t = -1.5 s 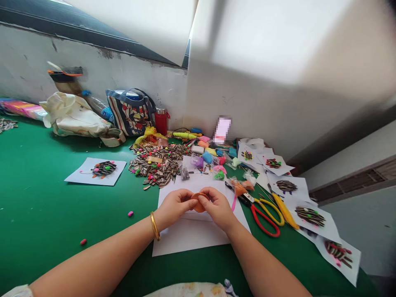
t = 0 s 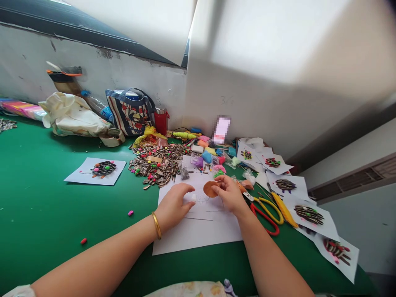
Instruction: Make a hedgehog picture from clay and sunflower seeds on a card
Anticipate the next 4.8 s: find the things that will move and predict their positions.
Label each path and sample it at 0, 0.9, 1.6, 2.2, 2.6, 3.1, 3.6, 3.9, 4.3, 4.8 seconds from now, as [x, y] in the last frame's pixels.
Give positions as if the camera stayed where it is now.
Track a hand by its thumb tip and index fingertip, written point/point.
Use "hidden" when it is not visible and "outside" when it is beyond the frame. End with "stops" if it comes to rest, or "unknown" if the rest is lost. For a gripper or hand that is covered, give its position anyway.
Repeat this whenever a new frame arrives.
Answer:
orange-brown clay disc: [211, 189] [203, 194] [216, 196] [207, 193] [203, 196] stops
left hand: [193, 202]/[195, 192] [191, 208]/[197, 193] [191, 207]/[197, 191] [191, 207]/[197, 190] [191, 207]/[198, 192] [189, 210]/[207, 201] [191, 205]/[198, 189] [191, 206]/[205, 194] [196, 209]/[209, 198] [196, 209]/[205, 199]
right hand: [213, 186]/[213, 181] [207, 190]/[202, 188] [218, 189]/[215, 191] [211, 187]/[207, 186] [207, 190]/[203, 190] [208, 187]/[203, 185] [208, 189]/[204, 186] [207, 190]/[203, 187] [209, 190]/[204, 185] [207, 203]/[206, 184]

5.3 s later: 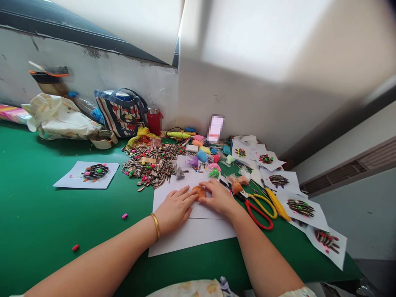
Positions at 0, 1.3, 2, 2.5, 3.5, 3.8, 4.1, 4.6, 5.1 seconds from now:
left hand: [190, 208]/[199, 197] [186, 207]/[202, 198] [188, 207]/[199, 196] [187, 207]/[198, 192] [187, 208]/[197, 191] stops

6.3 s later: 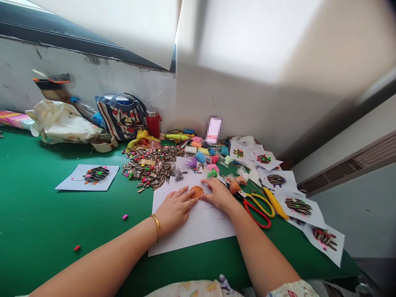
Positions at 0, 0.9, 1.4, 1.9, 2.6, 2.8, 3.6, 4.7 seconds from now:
orange-brown clay disc: [197, 193] [195, 193] [193, 201] [194, 200] [193, 197] stops
left hand: [188, 208]/[201, 199] [187, 208]/[191, 185] [189, 209]/[191, 188] [190, 216]/[192, 188] [189, 210]/[192, 187] [189, 210]/[192, 187] [189, 209]/[190, 184] [188, 210]/[191, 183]
right hand: [201, 195]/[201, 181] [201, 189]/[193, 184] [197, 192]/[190, 189] [199, 194]/[193, 191] [199, 193]/[191, 190] [199, 192]/[191, 188] [195, 196]/[187, 193] [197, 197]/[187, 192]

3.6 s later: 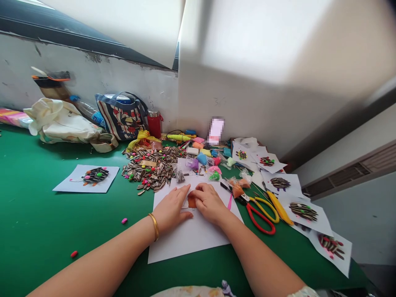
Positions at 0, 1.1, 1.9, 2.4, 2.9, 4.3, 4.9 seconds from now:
right hand: [198, 199]/[189, 196] [199, 201]/[188, 195] [205, 197]/[196, 192] [206, 197]/[195, 190] [209, 201]/[198, 194] [214, 205]/[199, 199] [215, 212]/[201, 205]

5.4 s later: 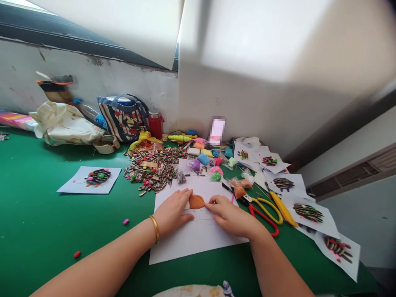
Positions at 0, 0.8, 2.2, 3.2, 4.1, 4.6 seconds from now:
right hand: [216, 215]/[203, 208] [202, 216]/[200, 196] [191, 213]/[191, 196] [193, 210]/[191, 198] stops

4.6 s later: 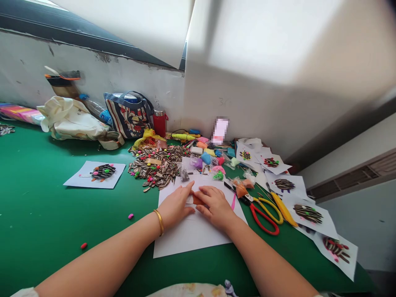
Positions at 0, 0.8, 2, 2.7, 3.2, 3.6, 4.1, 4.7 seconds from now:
small white card: [194, 206] [194, 206] [194, 206] [194, 206] [194, 206] [194, 206] [194, 206] [202, 207]
right hand: [197, 206]/[194, 194] [196, 207]/[193, 194] [200, 203]/[196, 193] [205, 198]/[198, 189] [204, 199]/[197, 191] [209, 197]/[202, 191] [204, 215]/[204, 191] [200, 219]/[203, 191]

